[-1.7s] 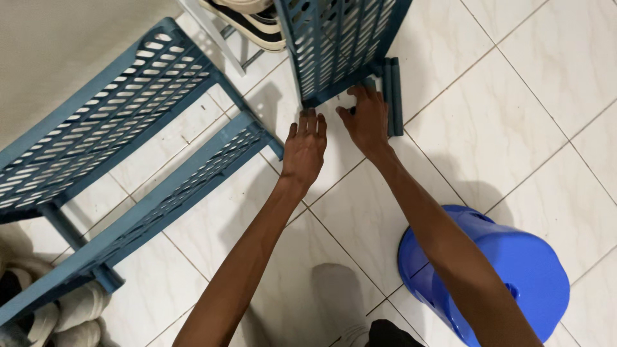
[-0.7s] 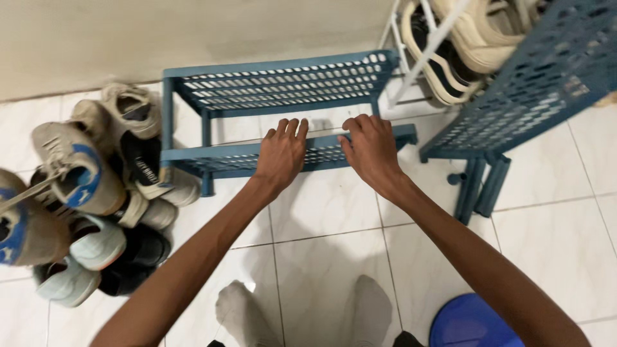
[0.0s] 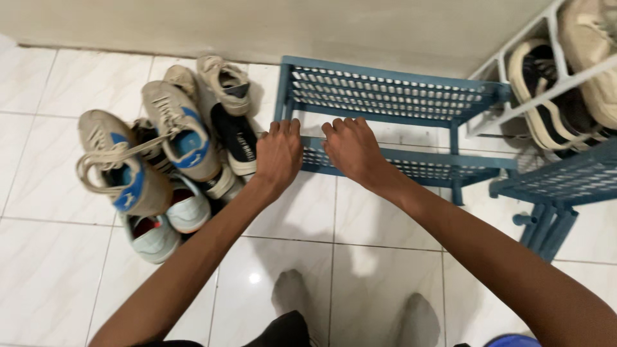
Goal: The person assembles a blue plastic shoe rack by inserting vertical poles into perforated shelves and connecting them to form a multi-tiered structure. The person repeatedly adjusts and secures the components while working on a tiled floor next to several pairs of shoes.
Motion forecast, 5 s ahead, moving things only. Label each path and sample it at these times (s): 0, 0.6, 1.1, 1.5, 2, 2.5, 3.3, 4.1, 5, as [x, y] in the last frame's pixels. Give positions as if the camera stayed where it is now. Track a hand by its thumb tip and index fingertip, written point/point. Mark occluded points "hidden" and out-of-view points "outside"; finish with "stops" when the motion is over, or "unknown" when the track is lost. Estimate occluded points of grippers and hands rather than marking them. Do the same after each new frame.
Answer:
blue plastic two-shelf shoe rack: [386, 130] [389, 119] [385, 116] [385, 115] [386, 119] [385, 115] [385, 114] [383, 111] [381, 110]
short blue plastic rack foot: [276, 150] [270, 145] [267, 144] [263, 142] stops
left hand: [293, 146]/[293, 131] [278, 151]/[261, 131] [274, 136]/[263, 139] [274, 139]/[269, 150] [276, 140]/[268, 153] [268, 141]/[259, 144] [266, 144]/[259, 144] stops
right hand: [326, 145]/[331, 136] [275, 132]/[259, 107] [273, 123]/[252, 102] [276, 126]/[253, 110] [276, 131]/[255, 113] [274, 126]/[252, 111] [272, 126]/[253, 113] stops

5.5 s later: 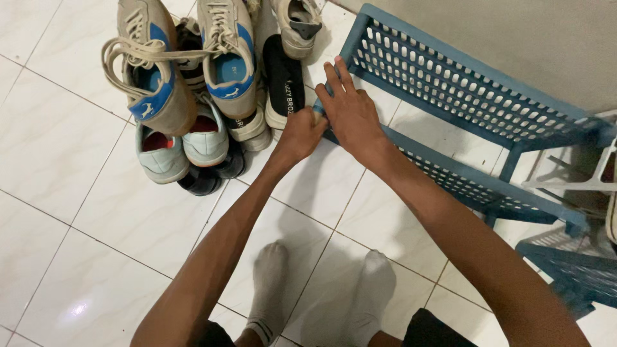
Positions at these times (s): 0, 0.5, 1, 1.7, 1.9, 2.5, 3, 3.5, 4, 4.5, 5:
blue plastic two-shelf shoe rack: [457, 133] [457, 132] [456, 126] [454, 127] [454, 126] [453, 126] [456, 125] [456, 124] [454, 124] [461, 127] [431, 119]
short blue plastic rack foot: [314, 116] [314, 117] [312, 117] [311, 117] [312, 119] [312, 120] [315, 119] [314, 122] [311, 140] [311, 96] [448, 107]
left hand: [327, 120]/[316, 125] [317, 127]/[311, 118] [321, 116]/[321, 126] [325, 119]/[314, 121] [326, 122]/[318, 133] [324, 121]/[317, 127] [323, 125]/[311, 117] [325, 118]/[321, 128] [312, 119]/[328, 138] [323, 95]/[313, 80] [449, 115]/[438, 92]
right hand: [340, 116]/[321, 85] [337, 110]/[322, 85] [337, 115]/[320, 85] [335, 113]/[318, 86] [336, 115]/[319, 87] [334, 115]/[320, 88] [335, 122]/[322, 89] [330, 118]/[321, 88] [335, 114]/[321, 89] [333, 117]/[321, 87] [425, 118]/[439, 110]

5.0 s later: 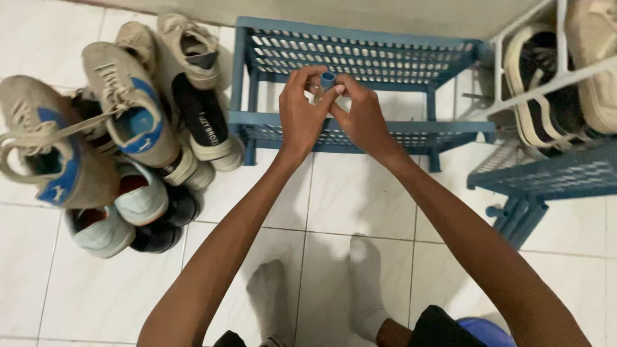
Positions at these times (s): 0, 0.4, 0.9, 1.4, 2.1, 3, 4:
short blue plastic rack foot: [326, 83] [458, 118] [541, 184] [506, 221] [509, 218] [494, 219] [494, 219]
left hand: [341, 89]/[325, 72] [463, 124]/[470, 104] [542, 177]/[561, 161] [493, 201]/[516, 190] [489, 191]/[512, 180] [430, 109]/[453, 81] [258, 109]/[252, 89]
right hand: [323, 98]/[332, 87] [457, 125]/[476, 112] [548, 186]/[577, 184] [523, 221]/[537, 220] [525, 211]/[543, 213] [464, 109]/[477, 100] [267, 94]/[270, 89]

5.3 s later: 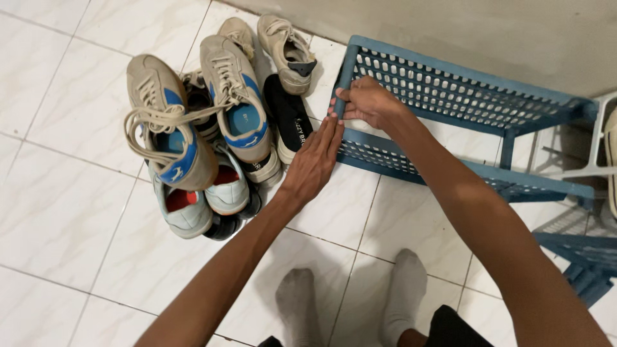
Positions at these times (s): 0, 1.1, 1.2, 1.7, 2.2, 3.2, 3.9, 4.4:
left hand: [328, 152]/[338, 120] [320, 153]/[338, 124] [321, 154]/[338, 125] [317, 153]/[337, 124] [332, 153]/[336, 126] [335, 154]/[338, 128] [337, 145]/[331, 134] [343, 123]/[342, 116]
right hand: [338, 90]/[337, 96] [323, 105]/[326, 114] [325, 110]/[337, 116] [345, 121]/[326, 114] [346, 117]/[328, 112] [345, 106]/[333, 102] [346, 116]/[332, 106] [349, 126]/[351, 114]

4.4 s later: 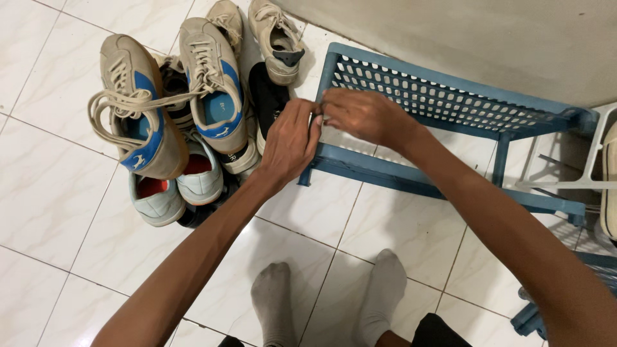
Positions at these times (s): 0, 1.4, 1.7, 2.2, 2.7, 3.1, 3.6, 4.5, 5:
blue plastic two-shelf shoe rack: [443, 137] [439, 147] [439, 147] [438, 146] [438, 148] [439, 145] [419, 142] [392, 124] [392, 124]
blue plastic pole: [324, 85] [313, 110] [313, 107] [312, 108] [314, 110] [317, 105] [374, 89] [565, 224] [589, 275]
left hand: [319, 119]/[316, 112] [330, 59]/[319, 73] [329, 78]/[319, 62] [332, 65]/[321, 74] [331, 69]/[322, 68] [340, 69]/[326, 72] [388, 72]/[373, 80] [595, 248]/outside outside
right hand: [326, 124]/[328, 110] [346, 67]/[333, 45] [344, 64]/[332, 42] [344, 64]/[334, 42] [333, 73]/[335, 44] [350, 66]/[342, 45] [392, 94]/[388, 102] [593, 259]/[616, 238] outside

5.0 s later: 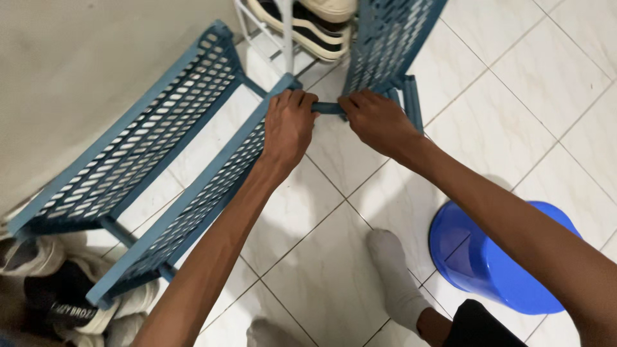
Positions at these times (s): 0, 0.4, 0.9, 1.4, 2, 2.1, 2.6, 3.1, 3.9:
blue plastic two-shelf shoe rack: [159, 169] [159, 169] [159, 169] [159, 169] [159, 169] [159, 169] [159, 169] [189, 150] [208, 133]
blue plastic pole: [328, 108] [384, 116] [395, 109] [393, 105] [391, 113] stops
left hand: [317, 114]/[316, 103] [370, 113]/[374, 99] [392, 118]/[389, 87] [380, 127]/[379, 103] [372, 120]/[374, 97] [368, 113]/[370, 89] [261, 129]/[263, 106] [159, 211]/[139, 194] [96, 274]/[92, 260]
right hand: [353, 117]/[346, 102] [411, 130]/[409, 118] [411, 135]/[417, 128] [395, 139]/[402, 131] [389, 116]/[392, 113] [383, 111]/[382, 107] [275, 115]/[273, 103] [149, 197]/[138, 188] [118, 246]/[111, 246]

